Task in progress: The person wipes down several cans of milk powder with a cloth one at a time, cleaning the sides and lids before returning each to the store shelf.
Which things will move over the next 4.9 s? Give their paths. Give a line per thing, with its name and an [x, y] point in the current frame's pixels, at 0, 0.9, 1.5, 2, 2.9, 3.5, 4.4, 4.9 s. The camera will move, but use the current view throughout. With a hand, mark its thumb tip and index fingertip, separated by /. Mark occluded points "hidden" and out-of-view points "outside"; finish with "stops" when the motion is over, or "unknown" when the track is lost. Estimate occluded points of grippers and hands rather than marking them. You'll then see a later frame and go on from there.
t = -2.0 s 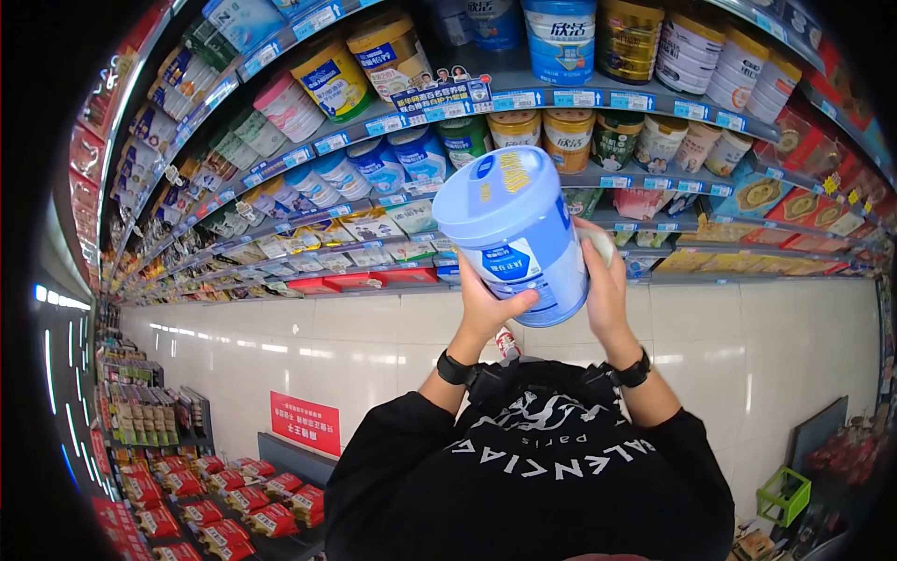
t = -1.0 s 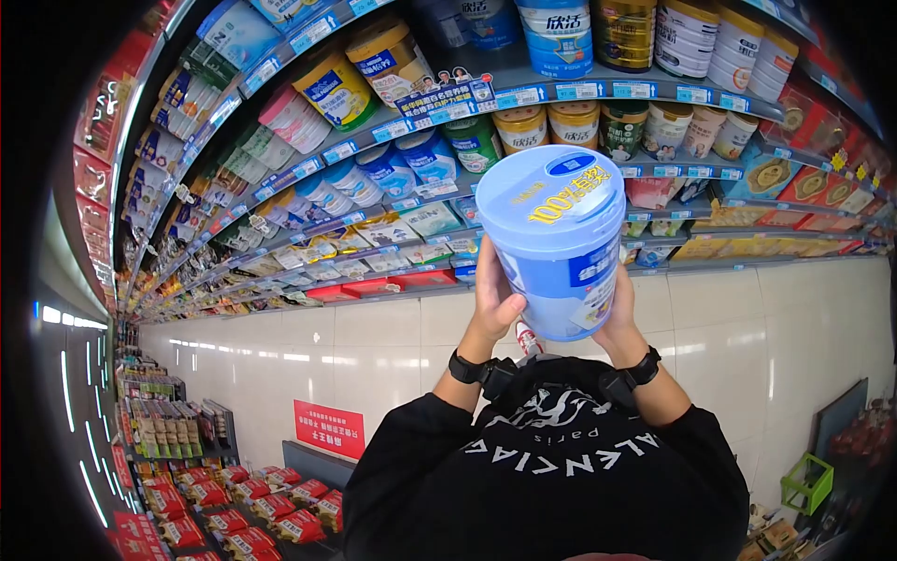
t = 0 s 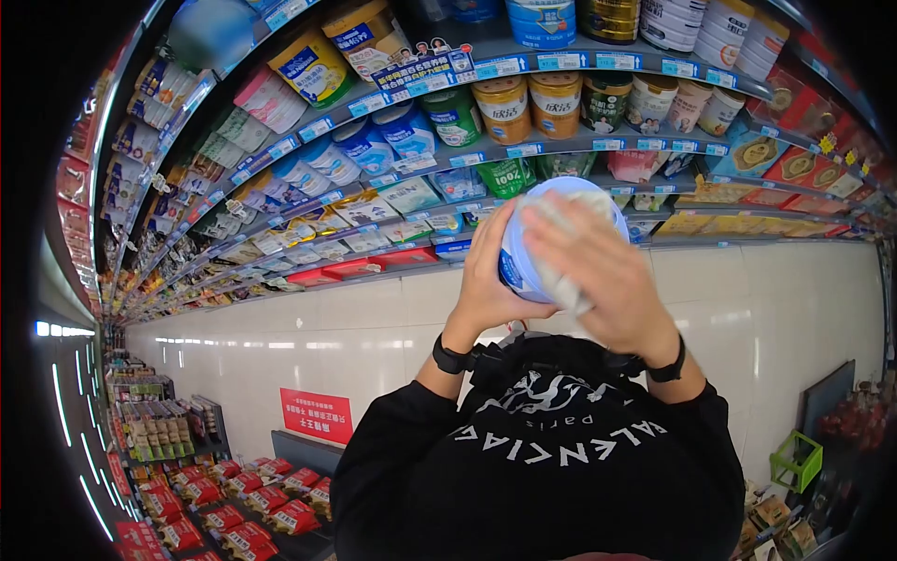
light blue milk powder can: [554, 241] [518, 232] [514, 207] [496, 153] [508, 27] [470, 5] [460, 24] [460, 24]
white cleaning cloth: [561, 252] [573, 247] [578, 244] [530, 199] [498, 80] [481, 28] [436, 61] hidden
left hand: [555, 298]/[512, 206] [534, 302]/[527, 249] [529, 270]/[473, 194] [469, 205]/[449, 143] [446, 33]/outside [449, 15]/outside [368, 72]/[355, 63] [369, 149]/[352, 134]
right hand: [576, 277]/[537, 233] [565, 241]/[537, 235] [581, 211]/[556, 200] [533, 174]/[531, 143] [483, 64]/[497, 33] [453, 35]/[485, 4] [422, 62]/[425, 37] outside

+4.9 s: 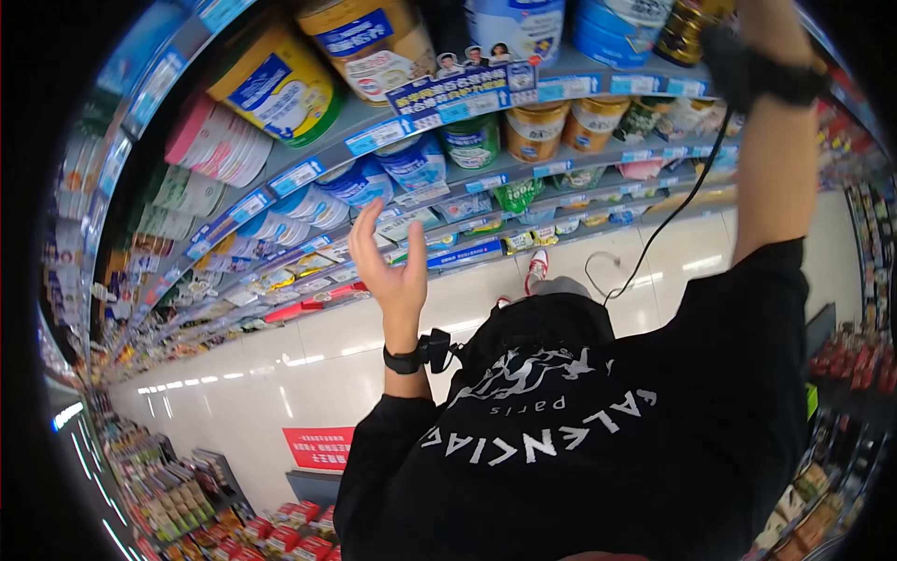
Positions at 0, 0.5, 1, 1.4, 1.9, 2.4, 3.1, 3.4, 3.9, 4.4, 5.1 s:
gold milk powder can: [367, 42] [367, 42] [367, 42] [367, 42] [367, 42] [367, 42] [368, 25] [371, 42] [365, 180] [320, 201] [438, 257]
white cleaning cloth: hidden hidden hidden [769, 268] [693, 341] [491, 145] [413, 15] [391, 41] [418, 37] [378, 191] [514, 358]
left hand: [414, 222]/[382, 202] [440, 281]/[413, 259] [473, 306]/[450, 284] [472, 328]/[459, 313] [420, 377]/[409, 370] [337, 221]/[322, 201] [387, 42]/[328, 29] [408, 84]/[363, 52] [416, 253]/[398, 212] [311, 279]/[303, 226] [442, 368]/[411, 257]
right hand: outside [551, 303]/[556, 295] [580, 325]/[586, 313] [760, 246]/[776, 232] [691, 310]/[700, 307] [478, 137]/[499, 97] outside [374, 36]/[373, 22] [412, 37]/outside [368, 211]/[361, 167] [487, 358]/[482, 281]

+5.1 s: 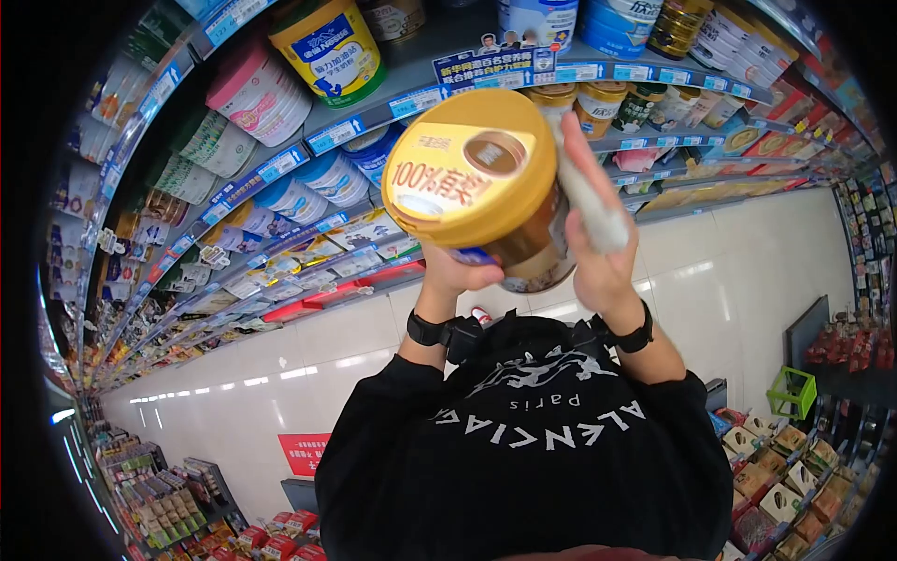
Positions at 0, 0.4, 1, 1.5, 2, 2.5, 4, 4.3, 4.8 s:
gold milk powder can: [484, 189] [538, 224] [593, 254] [614, 287] [586, 275] [588, 248] [530, 227] [578, 264] [564, 245]
white cleaning cloth: [591, 199] [652, 245] [697, 276] [720, 296] [667, 271] [678, 266] [628, 230] [662, 228] [655, 236]
left hand: [498, 271]/[464, 182] [575, 329]/[520, 225] [620, 372]/[545, 279] [659, 376]/[605, 288] [647, 393]/[593, 288] [649, 342]/[569, 251] [578, 316]/[490, 234] [592, 353]/[526, 241] [587, 366]/[520, 249]
right hand: [568, 204]/[566, 135] [645, 246]/[612, 222] [702, 282]/[677, 245] [714, 304]/[693, 257] [661, 280]/[630, 269] [669, 257]/[636, 239] [612, 228]/[586, 201] [673, 226]/[624, 174] [602, 258]/[563, 267]

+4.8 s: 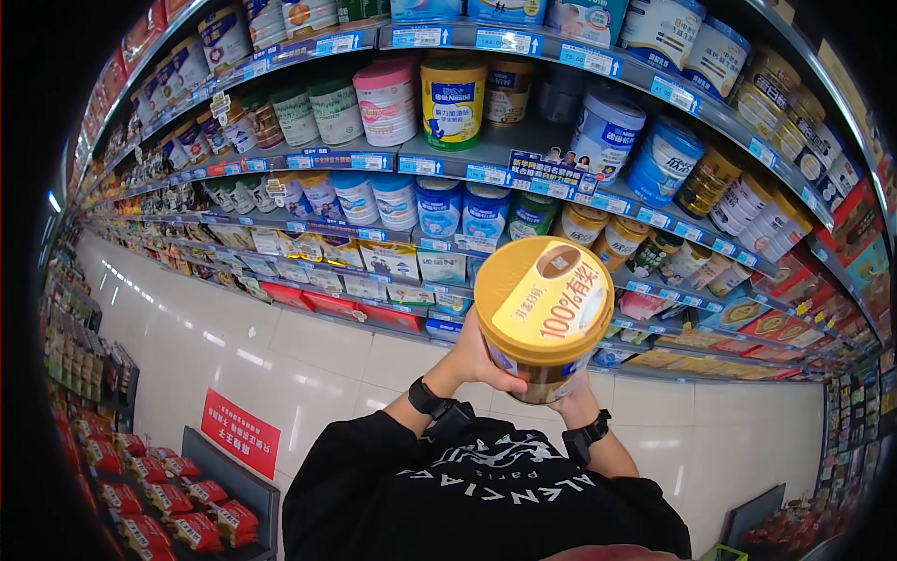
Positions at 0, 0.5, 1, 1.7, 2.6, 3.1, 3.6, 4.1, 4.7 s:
gold milk powder can: [542, 316] [525, 298] [539, 320] [540, 286] [537, 322] [557, 311] [554, 366] [536, 327] [486, 249]
white cleaning cloth: [610, 315] [607, 326] [611, 330] [601, 323] hidden hidden [620, 337] [587, 352] [543, 334]
left hand: [523, 388]/[509, 288] [538, 359]/[504, 283] [528, 379]/[512, 280] [543, 353]/[495, 258] [508, 395]/[495, 276] [534, 375]/[501, 282] [536, 426]/[521, 323] [540, 383]/[510, 297] [456, 326]/[469, 246]
right hand: [568, 336]/[534, 329] [603, 318]/[585, 293] [621, 313]/[603, 277] [591, 317]/[571, 296] [582, 322]/[568, 300] [589, 341]/[565, 319] [608, 331]/[586, 306] [575, 348]/[567, 333] [534, 297]/[514, 289]

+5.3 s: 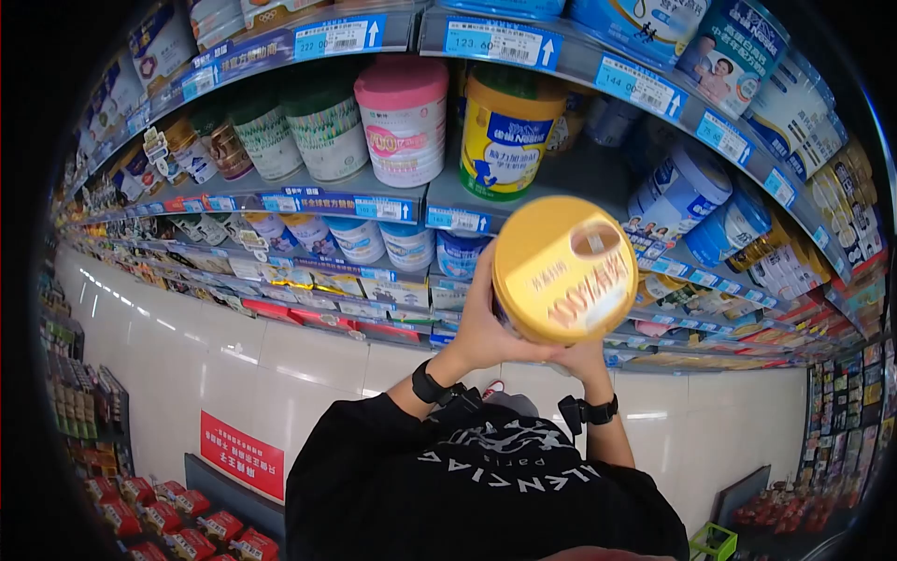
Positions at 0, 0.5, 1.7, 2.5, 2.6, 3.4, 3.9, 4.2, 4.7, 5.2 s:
gold milk powder can: [563, 273] [604, 309] [609, 171] [604, 164] stops
yellow and green milk powder can: [507, 135] [507, 135] [507, 135] [509, 134] [508, 131] [455, 228] [471, 309] [500, 344] [492, 433] [513, 494]
white cleaning cloth: hidden hidden [633, 208] [555, 202] [548, 189] [608, 310] [614, 310] [606, 418] [586, 442] [584, 507]
left hand: [553, 358]/[515, 241] [586, 294]/[596, 198] [618, 185]/[576, 121] [533, 163]/[469, 110] [534, 159]/[474, 106] [500, 312]/[483, 258] [492, 407]/[491, 343] [517, 440]/[514, 369] [490, 515]/[473, 437] [514, 558]/[480, 486]
right hand: [531, 350]/[563, 288] [589, 266]/[617, 234] [606, 204]/[645, 174] [551, 188]/[568, 144] [547, 169]/[560, 134] [627, 294]/[611, 269] [642, 309]/[628, 291] [575, 438]/[610, 387] [581, 459]/[575, 433] [577, 517]/[576, 485]

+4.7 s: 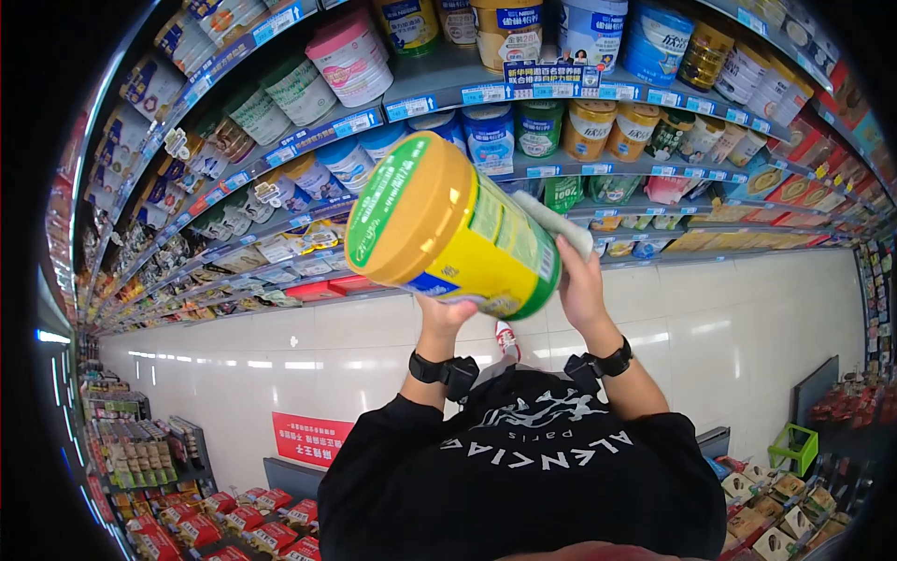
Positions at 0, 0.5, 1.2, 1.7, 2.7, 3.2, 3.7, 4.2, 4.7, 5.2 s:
yellow and green milk powder can: [455, 229] [486, 284] [452, 309] [474, 325] [463, 295] [497, 308] [456, 286] [490, 290] [515, 296] [474, 175]
white cleaning cloth: [558, 224] [578, 294] [549, 333] [555, 320] [544, 301] [568, 270] [538, 309] [572, 282] [581, 254] [560, 239]
left hand: [463, 305]/[440, 238] [492, 348]/[444, 268] [465, 364]/[427, 294] [453, 383]/[438, 293] [449, 369]/[412, 277] [511, 371]/[470, 286] [478, 334]/[440, 274] [476, 356]/[436, 276] [520, 348]/[481, 266] [506, 225]/[426, 160]
right hand: [557, 241]/[546, 222] [571, 307]/[558, 266] [535, 355]/[535, 308] [540, 337]/[545, 279] [525, 304]/[491, 298] [548, 269]/[529, 246] [527, 331]/[526, 292] [561, 282]/[525, 272] [573, 270]/[564, 225] [561, 232]/[556, 216]

